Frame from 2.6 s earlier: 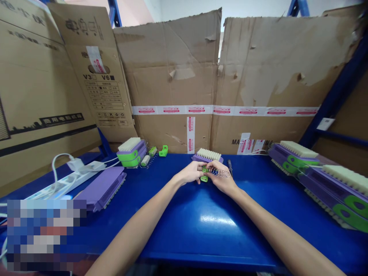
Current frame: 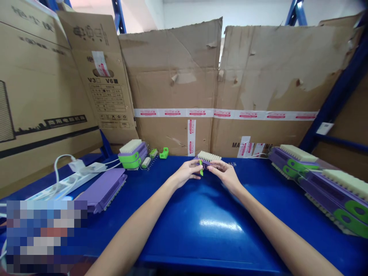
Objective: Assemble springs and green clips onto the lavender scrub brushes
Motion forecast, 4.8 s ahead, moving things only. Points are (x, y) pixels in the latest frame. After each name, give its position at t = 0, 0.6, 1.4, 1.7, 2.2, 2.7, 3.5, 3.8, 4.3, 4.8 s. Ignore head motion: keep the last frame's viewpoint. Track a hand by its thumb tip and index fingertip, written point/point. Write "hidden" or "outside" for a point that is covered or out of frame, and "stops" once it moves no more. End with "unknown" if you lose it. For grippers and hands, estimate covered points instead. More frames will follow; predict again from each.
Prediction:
lavender scrub brush: (209, 159) (211, 168) (219, 159) (217, 160) (210, 165) stops
green plastic clip: (201, 168) (179, 156) (173, 154) (182, 157) (194, 161) (194, 162) hidden hidden hidden hidden
metal coil spring: (219, 164) (193, 154) (185, 152) (194, 158) hidden hidden hidden hidden hidden hidden
small green and cream clip with spring: (147, 163) (147, 163) (147, 163) (147, 163) (147, 163) (147, 163) (147, 163) (147, 163) (167, 166) (186, 170)
left hand: (204, 166)/(204, 160) (180, 155)/(177, 150) (174, 151)/(174, 147) (185, 155)/(184, 149) (197, 160)/(194, 155) (195, 164)/(193, 157) (194, 163)/(196, 159) (165, 155)/(167, 153) (151, 158)/(152, 155) (185, 172)/(189, 166)
right hand: (209, 167)/(209, 163) (216, 177)/(218, 156) (222, 168)/(226, 148) (222, 169)/(224, 149) (215, 172)/(216, 152) stops

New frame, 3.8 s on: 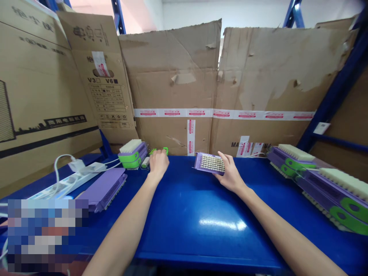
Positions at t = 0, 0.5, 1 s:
small green and cream clip with spring: (145, 163) (166, 166) (186, 170)
left hand: (165, 155)/(167, 153) (151, 158)/(152, 155) (185, 172)/(189, 166)

